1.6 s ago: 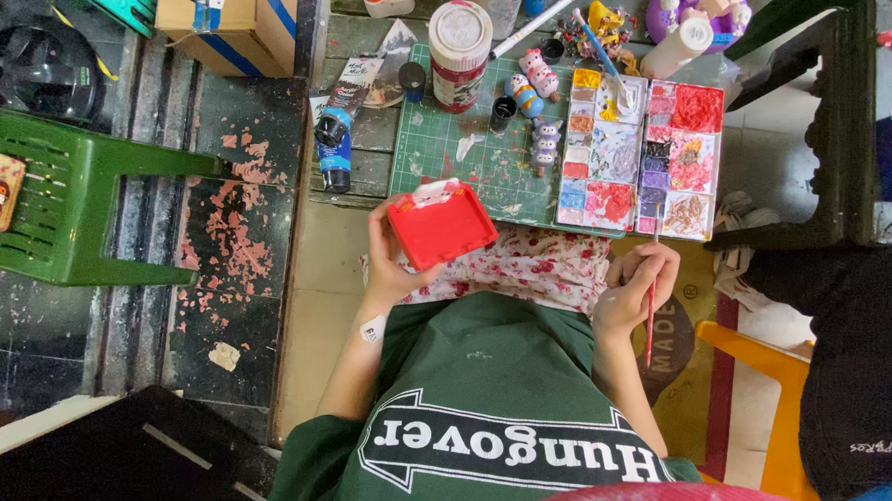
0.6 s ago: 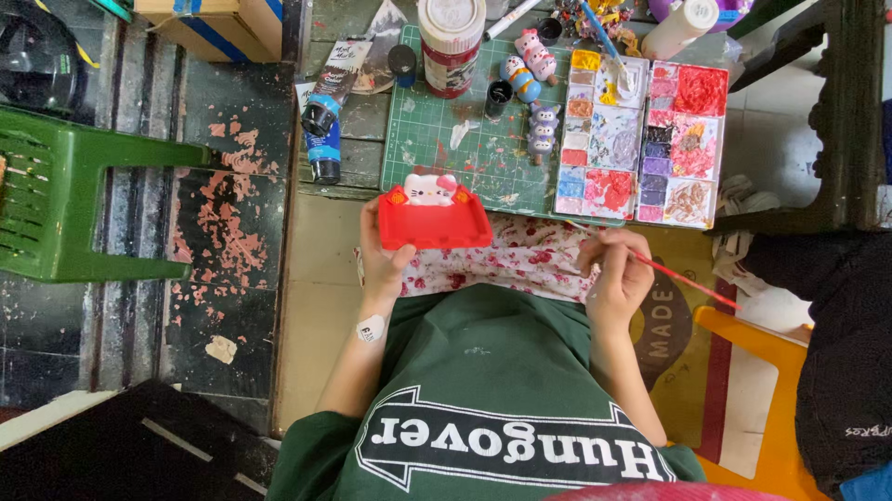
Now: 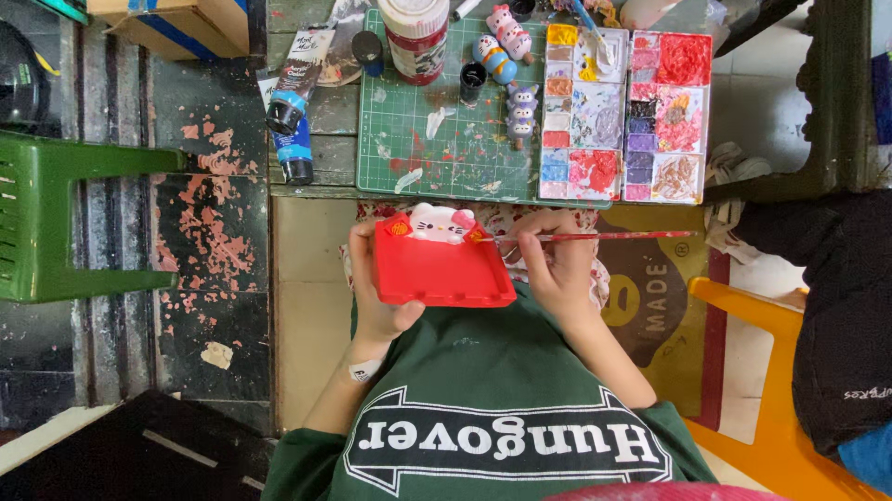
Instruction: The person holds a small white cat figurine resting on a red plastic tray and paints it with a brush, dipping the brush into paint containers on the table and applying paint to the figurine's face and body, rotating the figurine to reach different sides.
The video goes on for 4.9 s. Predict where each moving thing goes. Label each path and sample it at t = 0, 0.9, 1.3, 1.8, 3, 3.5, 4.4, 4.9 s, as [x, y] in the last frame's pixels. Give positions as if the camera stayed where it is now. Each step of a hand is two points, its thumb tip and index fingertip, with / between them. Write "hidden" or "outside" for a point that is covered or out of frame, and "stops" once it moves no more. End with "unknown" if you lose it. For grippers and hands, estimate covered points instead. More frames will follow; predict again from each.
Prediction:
red tray with white cat figurine: [442, 263] [444, 263] [445, 263] [445, 265] [447, 267] [446, 267] [443, 263] [394, 192]
thin red paintbrush: [588, 237] [587, 236] [587, 238] [577, 241] [577, 243] [588, 243] [623, 258] [661, 255]
left hand: [423, 300]/[386, 224] [433, 301]/[386, 225] [434, 303]/[386, 225] [434, 302]/[387, 227] [435, 305]/[386, 227] [435, 307]/[385, 228] [433, 302]/[384, 226] [401, 220]/[333, 180]
right hand: [525, 233]/[529, 228] [523, 231]/[528, 230] [520, 231]/[528, 232] [515, 232]/[522, 230] [513, 233]/[520, 232] [521, 230]/[528, 231] [547, 235]/[555, 238] [605, 230]/[612, 229]

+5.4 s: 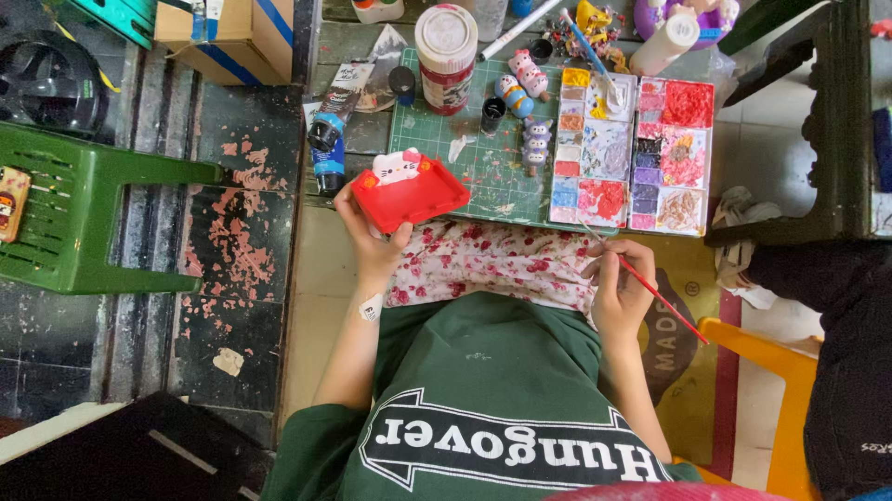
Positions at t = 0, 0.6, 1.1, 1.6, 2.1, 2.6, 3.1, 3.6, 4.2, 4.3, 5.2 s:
red tray with white cat figurine: [408, 192] [420, 199] [430, 202] [432, 188] [433, 187] [419, 181] [413, 169] [411, 237] [461, 266] stops
thin red paintbrush: [643, 281] [649, 277] [653, 279] [646, 276] [639, 269] [683, 138] [669, 77] [668, 160] [594, 249] stops
left hand: [414, 216]/[355, 166] [427, 236]/[360, 178] [436, 245]/[360, 178] [443, 233]/[361, 182] [441, 238]/[363, 182] [419, 219]/[355, 179] [393, 187]/[341, 159] [342, 205]/[427, 192] [433, 277]/[411, 204] [436, 282]/[413, 208] [450, 287]/[423, 212]
right hand: [609, 254]/[612, 247] [618, 251]/[618, 246] [621, 250]/[619, 245] [626, 251]/[609, 243] [617, 251]/[611, 250] [673, 120]/[669, 122] [658, 39]/[658, 40] [661, 139]/[658, 147] [552, 237]/[558, 236] [549, 232]/[555, 230] [539, 234]/[545, 231]

